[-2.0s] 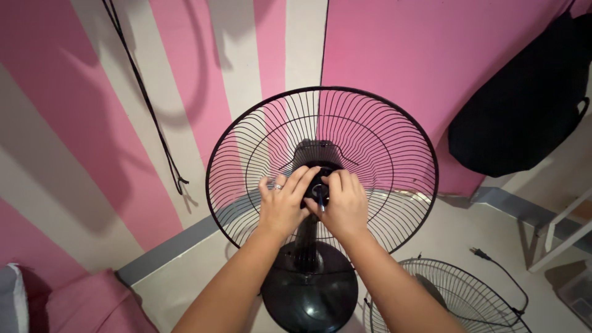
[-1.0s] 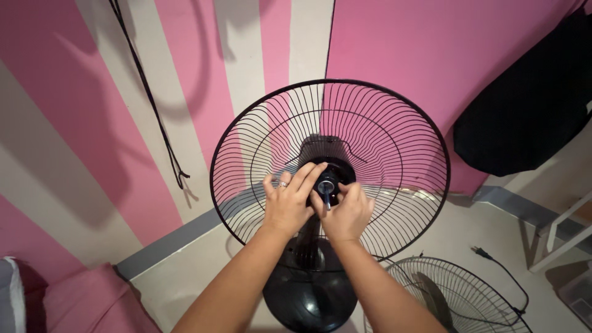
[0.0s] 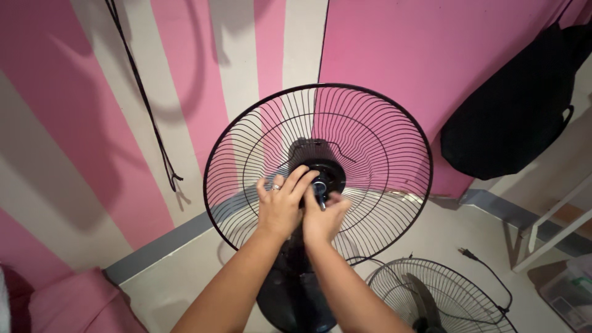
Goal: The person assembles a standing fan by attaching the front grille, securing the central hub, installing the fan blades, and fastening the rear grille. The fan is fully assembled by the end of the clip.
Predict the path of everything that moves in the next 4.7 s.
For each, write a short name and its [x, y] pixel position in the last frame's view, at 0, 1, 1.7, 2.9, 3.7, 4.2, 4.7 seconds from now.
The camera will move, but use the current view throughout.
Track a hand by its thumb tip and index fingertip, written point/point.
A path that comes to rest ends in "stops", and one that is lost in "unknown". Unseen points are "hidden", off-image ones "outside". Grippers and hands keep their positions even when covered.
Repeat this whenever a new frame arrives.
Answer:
translucent three-blade fan propeller: [426, 325] [426, 325] [426, 325] [426, 325] [426, 325] [426, 325] outside
left hand: [301, 197]/[314, 172] [307, 207]/[316, 173] [313, 206]/[318, 167] [315, 208]/[324, 164] [421, 271]/[421, 224] outside/[442, 326] outside/[405, 324]
right hand: [308, 184]/[332, 193] [307, 195]/[337, 183] [302, 193]/[334, 192] [316, 207]/[341, 198] [429, 240]/[418, 226] [476, 332]/[472, 329] outside

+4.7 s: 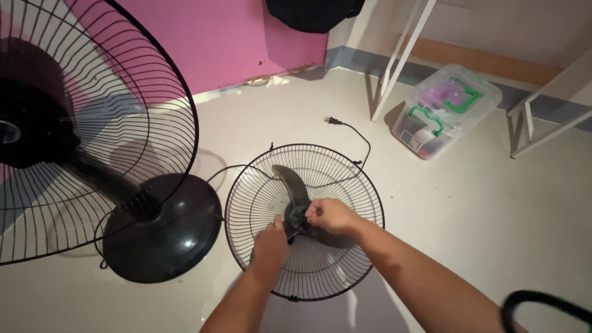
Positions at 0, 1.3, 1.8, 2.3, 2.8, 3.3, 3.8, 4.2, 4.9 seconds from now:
translucent three-blade fan propeller: [302, 217] [211, 203] [98, 145] [85, 136] [77, 131] [69, 135] [55, 147] [43, 141] [39, 134]
left hand: [283, 242]/[275, 215] [137, 190]/[153, 222] outside outside outside outside outside outside outside
right hand: [310, 221]/[310, 217] [165, 251]/[145, 203] outside outside [12, 144]/outside [12, 147]/outside outside outside outside

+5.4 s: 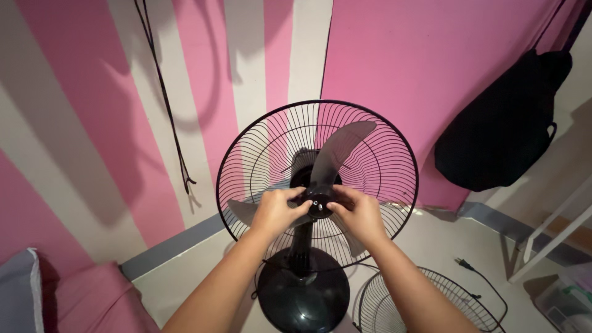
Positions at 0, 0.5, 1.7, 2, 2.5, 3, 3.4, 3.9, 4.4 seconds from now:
small black blade cap: outside outside outside outside outside outside [402, 312] [339, 257] [327, 217]
left hand: [310, 204]/[303, 188] [310, 202]/[301, 185] [368, 253]/[362, 242] [421, 317]/[422, 307] outside outside [412, 306]/[405, 302] [344, 264]/[335, 246] [313, 234]/[298, 202]
right hand: [330, 205]/[334, 186] [330, 203]/[334, 185] [395, 234]/[391, 226] [427, 304]/[422, 300] outside outside [420, 315]/[409, 304] [352, 269]/[345, 251] [329, 230]/[328, 209]

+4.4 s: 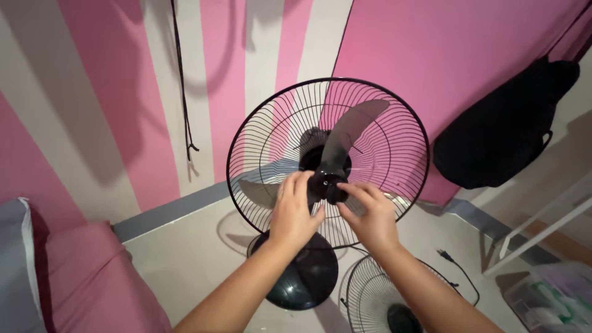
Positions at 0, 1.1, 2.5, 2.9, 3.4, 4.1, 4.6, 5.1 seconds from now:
left hand: [323, 207]/[312, 174] [322, 206]/[321, 169] stops
right hand: [340, 204]/[342, 183] [325, 199]/[343, 193] [327, 199]/[331, 187] [331, 206]/[333, 188] [328, 202]/[342, 187] [328, 202]/[342, 189] [335, 213]/[329, 190] [343, 215]/[346, 191]

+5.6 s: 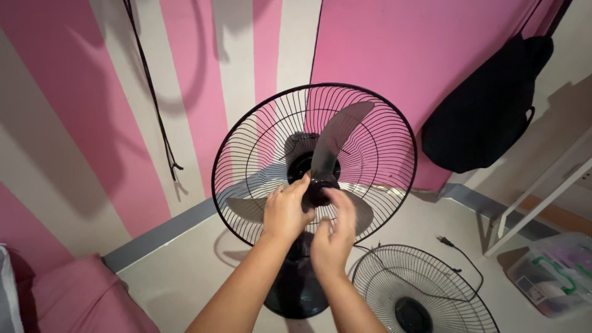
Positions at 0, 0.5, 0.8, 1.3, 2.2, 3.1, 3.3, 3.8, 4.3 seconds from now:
left hand: [309, 211]/[309, 172] [310, 211]/[310, 171] [312, 213]/[308, 173] [315, 204]/[307, 172] [315, 210]/[310, 170] [320, 209]/[304, 167] [340, 215]/[323, 174] outside/[421, 322] outside
right hand: [325, 221]/[327, 192] [319, 221]/[316, 194] [323, 211]/[331, 192] [316, 194]/[328, 204] [326, 188]/[322, 207] [336, 187]/[332, 214] [358, 193]/[359, 214] [434, 302]/[434, 307] outside

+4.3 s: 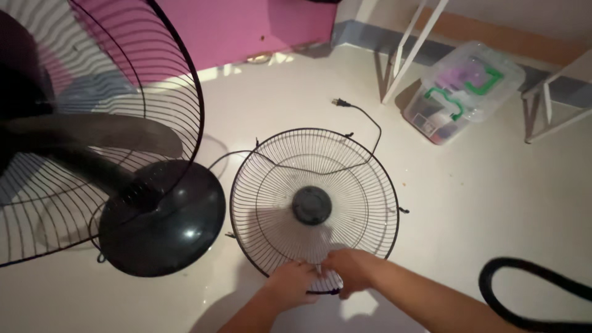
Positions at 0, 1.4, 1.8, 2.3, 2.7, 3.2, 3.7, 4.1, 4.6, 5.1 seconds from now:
front fan grille with logo: [312, 205] [250, 263] [73, 222] [37, 155] [47, 140] [47, 135] [30, 136] [37, 143] [49, 143] [50, 141]
left hand: [314, 302]/[322, 277] outside unknown
right hand: [344, 297]/[328, 277] outside unknown

